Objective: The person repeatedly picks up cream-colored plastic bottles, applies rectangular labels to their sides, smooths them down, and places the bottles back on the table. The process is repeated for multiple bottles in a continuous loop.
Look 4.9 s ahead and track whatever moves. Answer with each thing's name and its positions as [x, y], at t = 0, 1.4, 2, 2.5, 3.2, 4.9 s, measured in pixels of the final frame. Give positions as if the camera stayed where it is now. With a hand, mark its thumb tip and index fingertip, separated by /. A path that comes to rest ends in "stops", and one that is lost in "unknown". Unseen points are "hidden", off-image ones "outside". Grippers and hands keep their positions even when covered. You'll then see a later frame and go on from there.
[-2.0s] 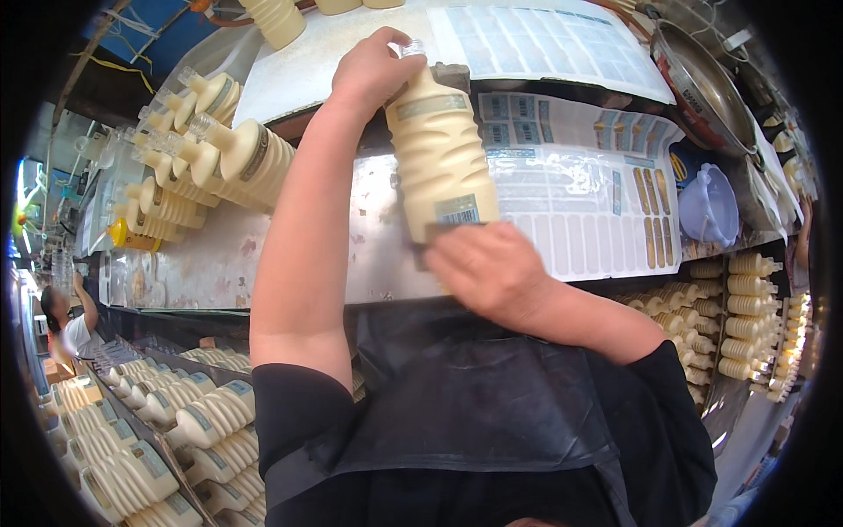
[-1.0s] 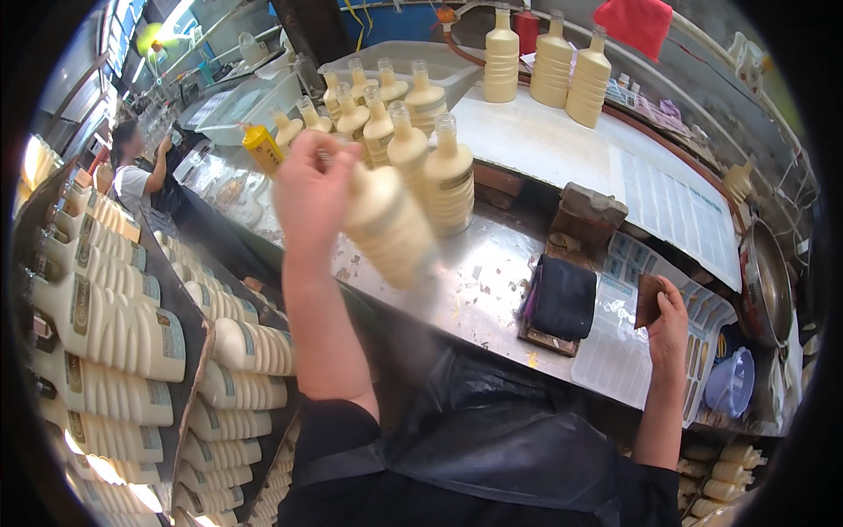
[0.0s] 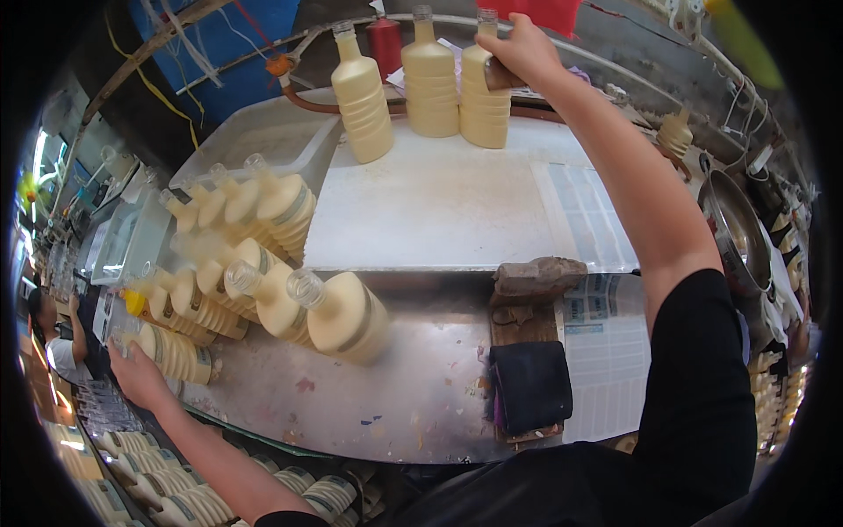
cream ribbed bottle: [485, 92] [524, 336] [517, 336] [515, 335] [553, 354] [553, 354]
brown flat scraper: [502, 75] [581, 418] hidden hidden hidden [584, 362]
gold strip label: [678, 388] [678, 388] [678, 388] [678, 388] [677, 399] [543, 306]
left hand: [128, 341]/[109, 336] [542, 364]/[500, 313] [530, 379]/[481, 324] [517, 382]/[480, 338] [630, 407]/[641, 394] [527, 310]/[509, 288]
right hand: [482, 36]/[505, 33] [571, 372]/[569, 340] [648, 406]/[650, 395] [663, 418]/[667, 403] [668, 413]/[669, 409] [571, 298]/[566, 307]

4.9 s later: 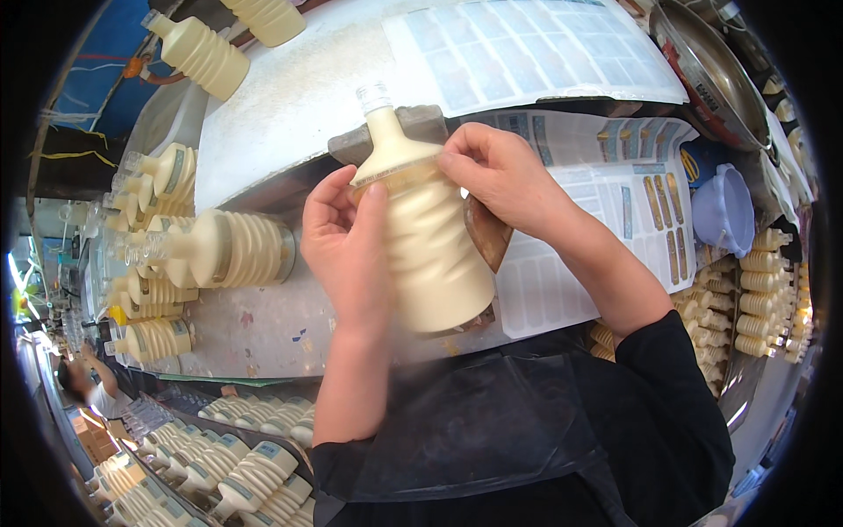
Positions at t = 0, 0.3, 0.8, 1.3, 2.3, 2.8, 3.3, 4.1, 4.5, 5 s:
brown flat scraper: [489, 235] [486, 233] [489, 237] [488, 242] [491, 239] [491, 238] [489, 238] [504, 206] [459, 166] [485, 240]
left hand: [376, 188]/[352, 169] [380, 185]/[353, 168] [375, 181]/[363, 162] [395, 170]/[373, 158] [385, 178]/[373, 158] [390, 174]/[373, 157] [385, 175]/[374, 158] [386, 174]/[372, 156] [376, 173]/[369, 157] [316, 187]/[359, 161]
right hand: [441, 157]/[447, 169] [438, 155]/[447, 168] [436, 155]/[422, 149] [427, 168]/[423, 152] [433, 160]/[420, 149] [431, 157]/[419, 147] [428, 159]/[416, 149] [465, 126]/[433, 145] [470, 150]/[464, 124] [432, 162]/[428, 152]

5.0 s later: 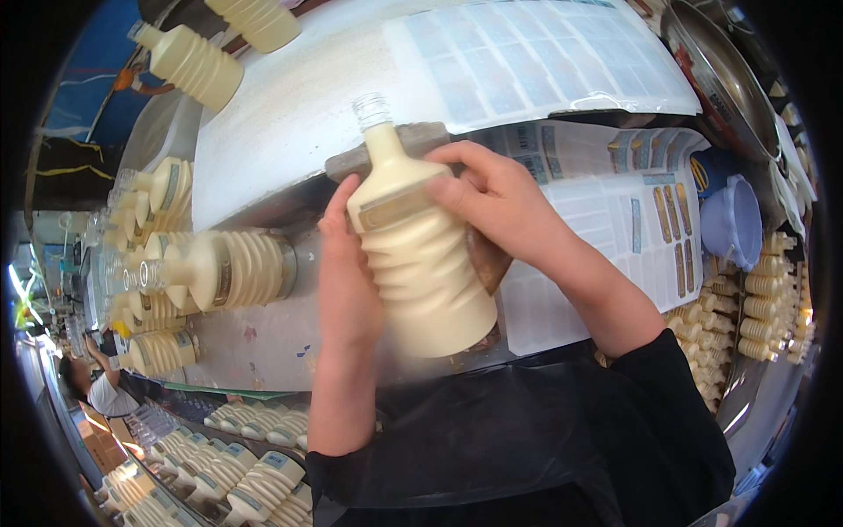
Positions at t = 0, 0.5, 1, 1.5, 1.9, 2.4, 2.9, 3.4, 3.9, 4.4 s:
cream ribbed bottle: [420, 253] [425, 254] [424, 253] [433, 251] [434, 251] [430, 252] [430, 253] [426, 253] [430, 222] [435, 249]
brown flat scraper: [491, 263] [496, 256] [487, 257] [497, 252] [497, 253] [494, 256] [505, 212] [376, 219] [377, 190] [379, 156]
gold strip label: [400, 204] [408, 202] [405, 201] [423, 198] [425, 198] [417, 199] [419, 197] [436, 187] [431, 194] [425, 195]
left hand: [313, 212]/[358, 178] [367, 197]/[374, 182] [356, 195]/[367, 181] [333, 205]/[364, 185] [387, 193]/[383, 186] [371, 191]/[375, 181] [365, 195]/[370, 179] [344, 204]/[371, 188] [339, 209]/[373, 188] [328, 212]/[369, 188]
right hand: [436, 183]/[432, 168] [436, 184]/[432, 166] [421, 189]/[442, 166] [430, 186]/[446, 169] [435, 186]/[450, 168] [426, 189]/[447, 170] [479, 152]/[467, 149] [422, 252]/[384, 241] [394, 289]/[359, 270] [388, 154]/[386, 105]

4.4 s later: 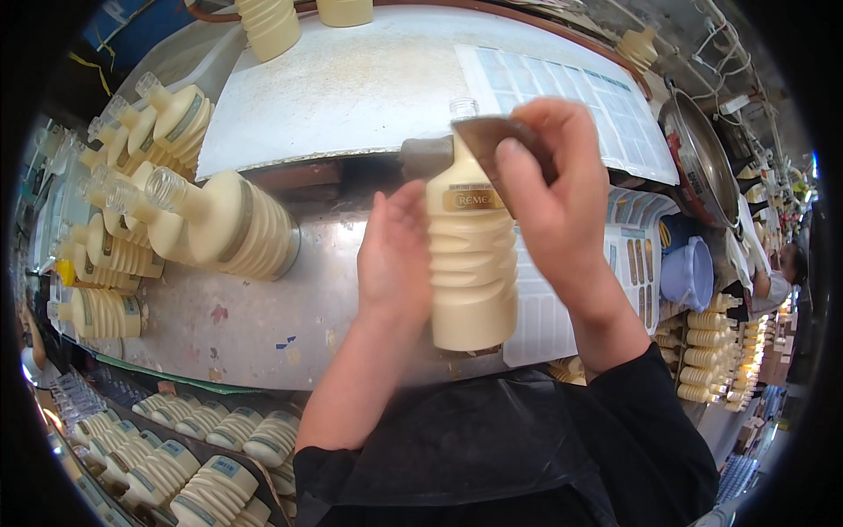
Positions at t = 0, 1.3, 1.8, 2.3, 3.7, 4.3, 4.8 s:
cream ribbed bottle: [472, 250] [459, 263] [456, 253] [468, 245] [436, 275] [479, 251] [470, 251]
brown flat scraper: [494, 148] [461, 140] [516, 145] [472, 227] hidden [506, 195] [511, 185]
gold strip label: [474, 200] hidden [454, 202] [478, 197] hidden [477, 196] [470, 193]
left hand: [375, 191]/[419, 182] [412, 184]/[420, 182] [385, 196]/[413, 189] [473, 246]/[437, 201] [383, 197]/[403, 185] [475, 257]/[428, 181] [461, 256]/[394, 185]
right hand: [507, 147]/[515, 111] [473, 161]/[469, 123] [530, 146]/[529, 111] [500, 247]/[504, 231] [445, 249]/[441, 222] [522, 193]/[521, 167] [522, 187]/[524, 164]

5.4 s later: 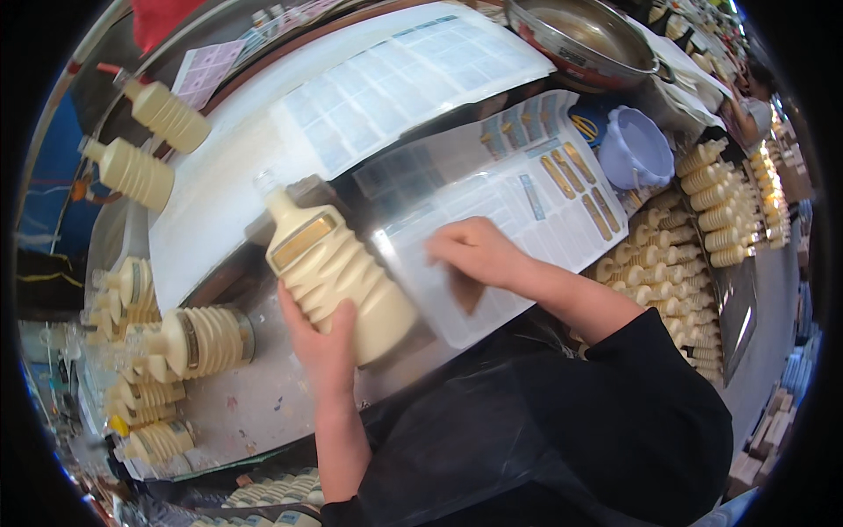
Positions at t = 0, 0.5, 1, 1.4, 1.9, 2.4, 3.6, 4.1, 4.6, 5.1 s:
brown flat scraper: [465, 289] [510, 230] [530, 323] [536, 328] [547, 335] [560, 345] hidden [462, 323] [450, 335] [453, 333]
blue label with gold emblem: [491, 138] [487, 147] [492, 255] [512, 277] [520, 284] [458, 342] [379, 322] [378, 318] stops
left hand: [344, 302]/[286, 274] [340, 308]/[276, 283] [339, 300]/[276, 278] [352, 319]/[296, 295] [354, 327]/[297, 312] [458, 358]/[452, 307] [328, 360]/[326, 348] [333, 339]/[314, 318] [346, 326]/[324, 309] [339, 332]/[322, 312]
right hand: [431, 248]/[432, 260] [503, 194]/[499, 176] [516, 274]/[500, 255] [547, 299]/[530, 270] [543, 294]/[533, 279] [487, 334]/[476, 329] [457, 294]/[424, 294] [395, 296]/[386, 267] [386, 305]/[392, 269] [389, 303]/[391, 274]

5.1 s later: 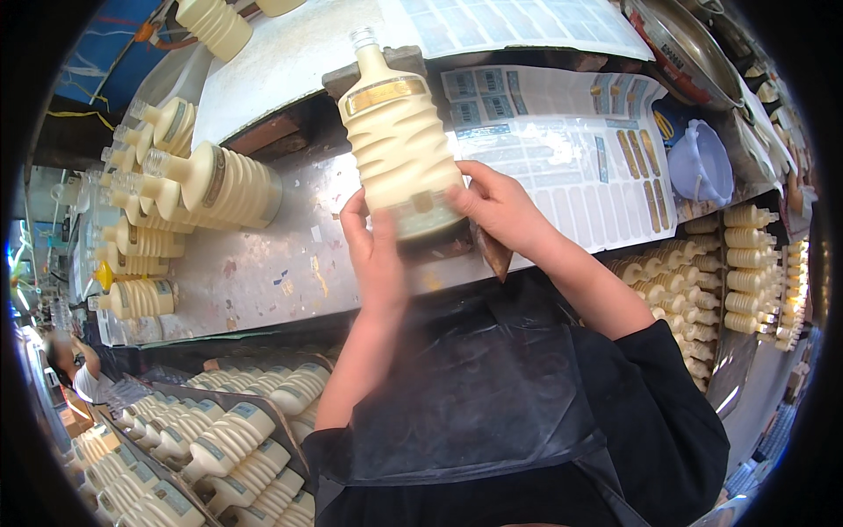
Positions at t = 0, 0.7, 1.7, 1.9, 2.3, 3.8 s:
left hand: [384, 207]/[368, 189] [386, 207]/[367, 188] [389, 209]/[368, 186] [387, 209]/[369, 186] [378, 217]/[372, 191] [421, 232]/[360, 191]
right hand: [444, 195]/[449, 176] [441, 195]/[449, 173] [447, 195]/[447, 167] [448, 196]/[448, 168] [467, 177]/[452, 166] [473, 193]/[445, 170]

